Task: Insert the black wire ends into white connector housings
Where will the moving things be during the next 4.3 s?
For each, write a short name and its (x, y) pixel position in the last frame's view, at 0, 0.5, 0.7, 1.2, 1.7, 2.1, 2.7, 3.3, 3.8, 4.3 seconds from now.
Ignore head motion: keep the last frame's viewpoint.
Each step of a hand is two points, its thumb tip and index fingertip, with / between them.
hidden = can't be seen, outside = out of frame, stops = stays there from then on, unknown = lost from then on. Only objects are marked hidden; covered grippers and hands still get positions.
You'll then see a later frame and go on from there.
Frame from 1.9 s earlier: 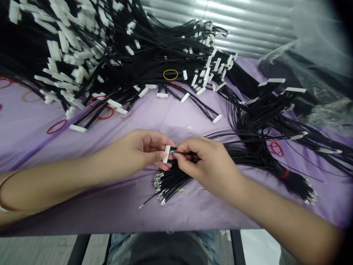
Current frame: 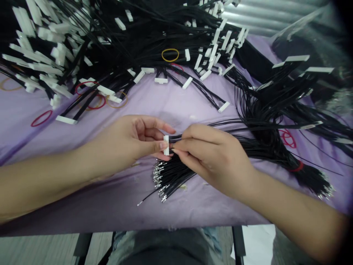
white connector housing: (166, 145) (164, 131) (166, 134) (167, 138) (166, 139) (166, 137) (163, 129) (164, 131) (166, 137) (168, 145)
black wire with metal terminals: (243, 135) (242, 122) hidden hidden hidden hidden hidden hidden hidden hidden
black wire with metal terminals: hidden hidden (260, 139) (259, 136) (256, 135) (257, 132) (256, 122) hidden hidden hidden
black wire with metal terminals: hidden hidden hidden hidden hidden hidden hidden (263, 141) (263, 134) (251, 138)
left hand: (174, 148)/(176, 135) (171, 131)/(167, 119) (174, 136)/(168, 126) (174, 140)/(169, 129) (170, 140)/(157, 131) (171, 137)/(152, 129) (171, 131)/(154, 121) (172, 134)/(162, 123) (172, 140)/(164, 130) (176, 146)/(164, 133)
right hand: (177, 148)/(178, 157) (178, 162)/(177, 165) (188, 152)/(182, 152) (194, 145)/(192, 151) (188, 141)/(186, 145) (182, 143)/(179, 145) (182, 158)/(179, 162) (187, 154)/(183, 160) (192, 143)/(184, 149) (192, 151)/(194, 160)

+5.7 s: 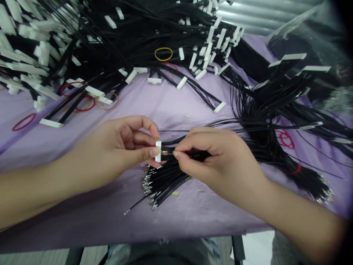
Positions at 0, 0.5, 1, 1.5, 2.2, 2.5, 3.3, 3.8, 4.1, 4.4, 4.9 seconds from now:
white connector housing: (158, 151) (157, 150) (157, 143) (157, 144) (157, 147) (157, 147) (151, 149) (151, 146) (155, 145) (157, 148) (157, 149)
black wire with metal terminals: (245, 146) (244, 145) (253, 140) (248, 139) (251, 141) (251, 140) (264, 146) (263, 142) (257, 143) (253, 144) (256, 145)
left hand: (172, 154)/(159, 141) (168, 152)/(158, 141) (167, 147)/(156, 134) (164, 145)/(155, 134) (168, 149)/(141, 140) (164, 146)/(140, 140) (170, 152)/(143, 137) (168, 150)/(142, 136) (167, 149)/(141, 138) (165, 150)/(143, 143) (169, 153)/(147, 141)
right hand: (178, 155)/(177, 163) (176, 149)/(177, 157) (183, 141)/(181, 146) (179, 145)/(176, 150) (164, 156)/(160, 155) (172, 156)/(165, 156) (169, 152)/(168, 158) (169, 147)/(165, 145) (178, 150)/(175, 146) (179, 149)/(183, 153) (173, 151)/(172, 163)

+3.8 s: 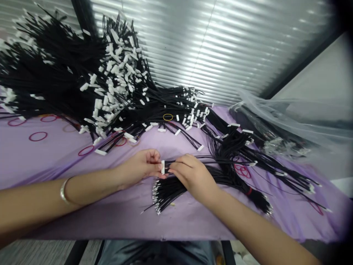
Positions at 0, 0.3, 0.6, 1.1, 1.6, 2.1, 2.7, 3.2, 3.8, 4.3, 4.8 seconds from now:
white connector housing: (163, 167) (164, 167) (165, 169) (165, 170) (169, 182) (167, 179) (164, 169) stops
black wire with metal terminals: hidden hidden hidden hidden (219, 161) (224, 162) (211, 164) stops
left hand: (172, 169)/(157, 162) (170, 170)/(156, 163) (169, 171)/(157, 166) (171, 172)/(160, 165) (164, 186)/(162, 192) (165, 179)/(165, 182) (168, 171)/(159, 165) (167, 170)/(157, 162) stops
right hand: (171, 169)/(169, 169) (176, 172)/(175, 169) (176, 172)/(179, 174) (173, 171)/(173, 179) (172, 167)/(174, 168) (180, 156)/(182, 158) (178, 170)/(180, 174) stops

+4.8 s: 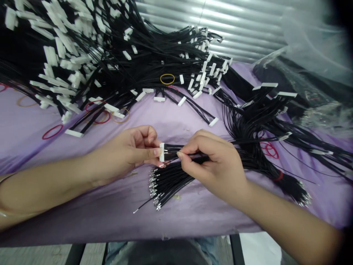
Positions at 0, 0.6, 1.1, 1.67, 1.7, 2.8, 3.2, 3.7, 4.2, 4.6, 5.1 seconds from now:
right hand: (183, 153)/(184, 159) (182, 151)/(185, 160) (181, 152)/(187, 161) (183, 156)/(188, 164) (183, 156)/(188, 165) (181, 151)/(186, 161) (182, 150)/(187, 160) (182, 148)/(186, 158) (183, 146)/(186, 156) (180, 148)/(181, 154) (181, 147)/(181, 153)

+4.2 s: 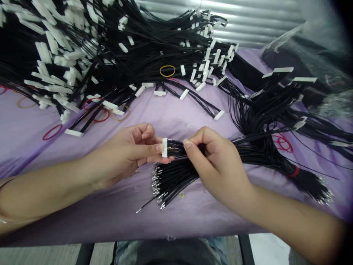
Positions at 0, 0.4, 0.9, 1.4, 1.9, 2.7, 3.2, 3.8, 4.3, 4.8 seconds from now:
white connector housing: (165, 147) (164, 147) (167, 147) (167, 137) (163, 149) (163, 151) (159, 135) (161, 141) (162, 143) (163, 149)
black wire with metal terminals: (243, 138) (241, 137) (251, 137) (280, 144) (245, 138) (239, 140) (234, 137) hidden hidden hidden
black wire with metal terminals: hidden hidden hidden hidden hidden hidden hidden (243, 154) (255, 150) (249, 145)
left hand: (171, 150)/(146, 141) (170, 150)/(147, 142) (175, 150)/(158, 140) (176, 144)/(178, 143) (172, 150)/(177, 156) (174, 156)/(180, 155) (168, 136)/(176, 132) (171, 140)/(172, 138) (174, 144)/(168, 143) (173, 151)/(177, 154)
right hand: (186, 143)/(190, 154) (183, 145)/(184, 151) (184, 144)/(184, 150) (191, 158)/(189, 163) (185, 149)/(187, 155) (179, 146)/(179, 151) (182, 166)/(169, 156) (183, 172)/(177, 177) (188, 165)/(179, 172) (190, 156)/(186, 162)

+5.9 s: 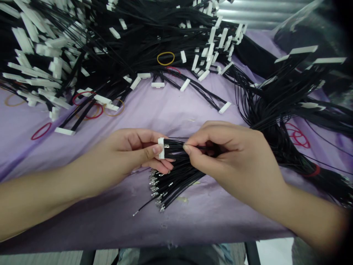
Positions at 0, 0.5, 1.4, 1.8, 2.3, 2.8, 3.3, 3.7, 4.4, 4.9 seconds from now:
white connector housing: (161, 148) (161, 149) (162, 148) (161, 148) (162, 149) (162, 150) (164, 149) (165, 151) (159, 141) (156, 132)
left hand: (170, 151)/(178, 153) (168, 152)/(177, 154) (167, 154)/(175, 155) (168, 153)/(175, 155) (170, 149)/(177, 155) (169, 154)/(175, 157) (170, 151)/(177, 154) (172, 154)/(180, 156) (168, 141)/(170, 143) (164, 132)/(164, 134)
right hand: (189, 150)/(186, 156) (189, 147)/(188, 159) (187, 151)/(186, 160) (184, 151)/(183, 160) (181, 146)/(183, 155) (182, 149)/(186, 159) (179, 152)/(182, 157) (177, 148)/(176, 158) (188, 148)/(193, 146) (180, 172)/(180, 176)

